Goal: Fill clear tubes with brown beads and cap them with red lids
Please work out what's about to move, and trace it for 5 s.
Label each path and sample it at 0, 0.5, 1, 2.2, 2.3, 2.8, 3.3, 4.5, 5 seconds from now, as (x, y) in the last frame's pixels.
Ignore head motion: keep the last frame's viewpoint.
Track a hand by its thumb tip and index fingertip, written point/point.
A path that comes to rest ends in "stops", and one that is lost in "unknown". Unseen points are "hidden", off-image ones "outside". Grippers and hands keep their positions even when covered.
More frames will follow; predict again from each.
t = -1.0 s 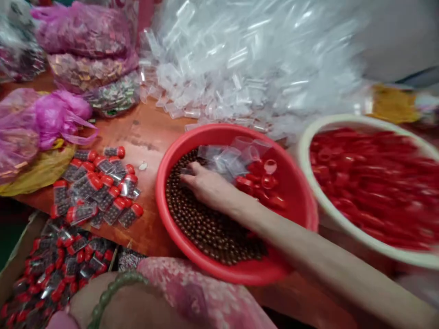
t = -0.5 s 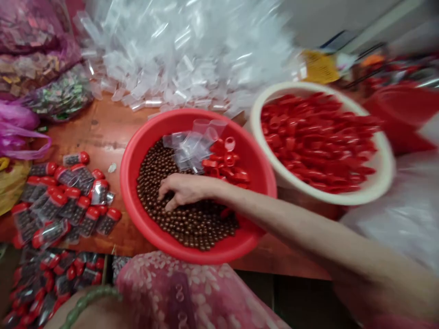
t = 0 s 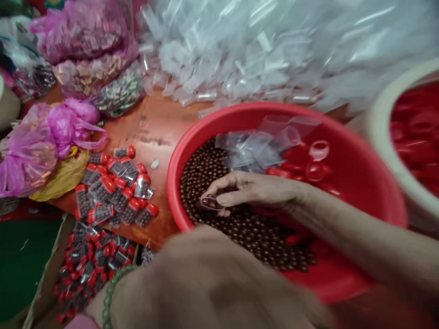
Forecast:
clear plastic tube: (211, 202) (219, 187) (223, 183) (219, 196) (218, 195) (219, 192) (217, 193) (218, 196) (211, 191)
red plastic lid: hidden hidden hidden (271, 197) (274, 204) (284, 196) (248, 194) (270, 183) (243, 169)
left hand: (250, 303)/(248, 260) (221, 194)/(227, 181) (227, 192)/(235, 184) (259, 201)/(236, 194) (251, 199)/(232, 190) (247, 195)/(228, 186) (245, 196)/(229, 185) (248, 205)/(241, 196) (227, 216)/(230, 180)
right hand: (221, 203)/(209, 205) (235, 191)/(214, 194) (288, 188)/(276, 194) (314, 206)/(300, 202) (316, 215)/(308, 210) (327, 202)/(325, 195) (266, 198)/(242, 182) (274, 190)/(261, 177) (250, 169)/(244, 157)

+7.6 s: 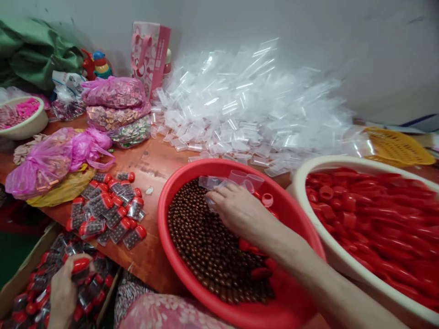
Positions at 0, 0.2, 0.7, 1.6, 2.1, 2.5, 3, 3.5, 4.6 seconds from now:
clear plastic tube: hidden (201, 182) (192, 191) (201, 234) (190, 221) (201, 226) (199, 234) (205, 228) (202, 217)
left hand: (77, 260)/(89, 264) (52, 287)/(62, 281) (134, 259)/(140, 251) (198, 242)/(196, 225) (198, 228)/(201, 221) (209, 236)/(207, 231) (208, 243)/(212, 241) (213, 238)/(214, 236) (213, 224)/(214, 222)
right hand: (213, 202)/(208, 202) (204, 186)/(206, 185) (185, 196)/(187, 186) (185, 225)/(197, 235) (193, 224)/(199, 232) (225, 228)/(220, 224) (206, 237)/(214, 237) (220, 244)/(220, 237) (246, 209)/(247, 213)

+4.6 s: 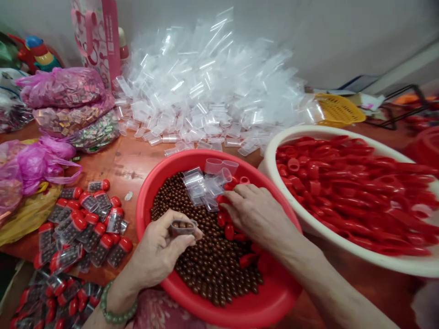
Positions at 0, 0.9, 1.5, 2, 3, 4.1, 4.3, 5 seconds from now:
clear plastic tube: (182, 228) (179, 237) (161, 225) (166, 230) (182, 236) (181, 234) (176, 232) (178, 238)
red plastic lid: hidden (203, 235) (197, 233) (192, 231) (196, 220) (182, 232) (181, 228) (178, 232)
left hand: (195, 235)/(195, 231) (199, 249)/(193, 231) (173, 231)/(171, 220) (181, 229)/(179, 225) (206, 246)/(198, 234) (208, 245)/(204, 247) (203, 239)/(198, 245) (206, 251)/(195, 252)
right hand: (226, 201)/(227, 203) (243, 212)/(240, 213) (190, 225)/(184, 228) (204, 237)/(196, 237) (202, 220)/(188, 208) (193, 230)/(176, 222) (190, 229)/(173, 219) (186, 238)/(172, 224)

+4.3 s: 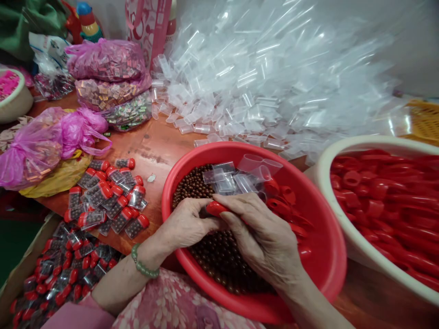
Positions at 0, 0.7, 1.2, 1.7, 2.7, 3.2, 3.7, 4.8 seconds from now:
clear plastic tube: (206, 213) (209, 218) (205, 217) (195, 227) (209, 238) hidden hidden hidden
red plastic lid: (216, 208) (213, 211) (206, 206) (198, 209) (210, 222) hidden hidden hidden
left hand: (235, 224)/(226, 229) (238, 236)/(223, 235) (239, 227)/(221, 237) (196, 181)/(216, 214) (198, 206)/(211, 209) unknown
right hand: (224, 212)/(210, 198) (217, 220)/(208, 202) (197, 227)/(201, 193) (197, 232)/(194, 194) (212, 238)/(203, 210) (259, 173)/(262, 180) (207, 216)/(202, 215) (196, 217)/(185, 218)

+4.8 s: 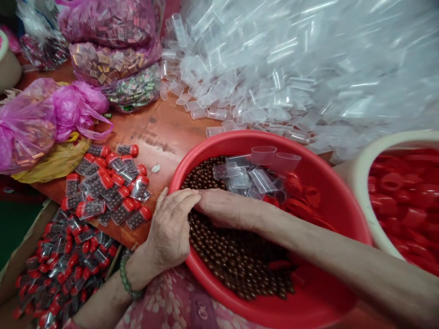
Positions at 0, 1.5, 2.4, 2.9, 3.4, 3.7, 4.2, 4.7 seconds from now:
clear plastic tube: hidden (250, 229) (247, 221) (255, 234) (241, 225) (232, 219) (235, 225) (224, 229)
red plastic lid: hidden hidden hidden hidden hidden hidden (303, 185) (258, 167)
left hand: (184, 216)/(203, 196) (249, 248)/(256, 212) (249, 234)/(232, 187) (275, 260)/(266, 239) (263, 249)/(260, 228) (255, 235)/(254, 226) (269, 241)/(258, 229) (252, 237)/(249, 231)
right hand: (201, 211)/(189, 212) (266, 270)/(229, 230) (261, 237)/(261, 224) (333, 238)/(310, 218) (274, 221)/(261, 221) (266, 215)/(259, 221) (283, 224)/(286, 230) (268, 174)/(264, 174)

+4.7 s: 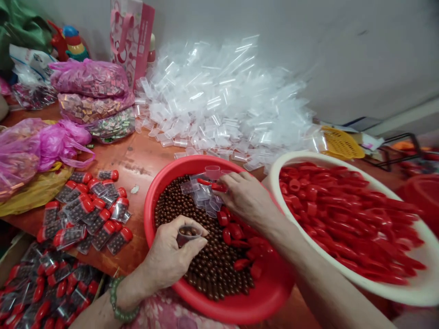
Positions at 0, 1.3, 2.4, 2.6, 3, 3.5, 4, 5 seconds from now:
clear plastic tube: (189, 236) (186, 231) (192, 245) (181, 234) (194, 227) (197, 215) (190, 215) (197, 221)
red plastic lid: (213, 185) (208, 239) (211, 250) (221, 240) (222, 214) (220, 202) (208, 196) (211, 214)
left hand: (207, 239)/(207, 235) (207, 233)/(210, 230) (223, 269)/(206, 234) (219, 249)/(208, 239) (216, 248)/(217, 228) (208, 227)/(209, 216) (182, 222)/(202, 210) (207, 225)/(207, 230)
right hand: (219, 189)/(218, 190) (220, 239)/(205, 232) (214, 254)/(205, 249) (230, 243)/(212, 227) (225, 217)/(214, 204) (221, 203)/(214, 192) (211, 198)/(201, 187) (216, 211)/(203, 211)

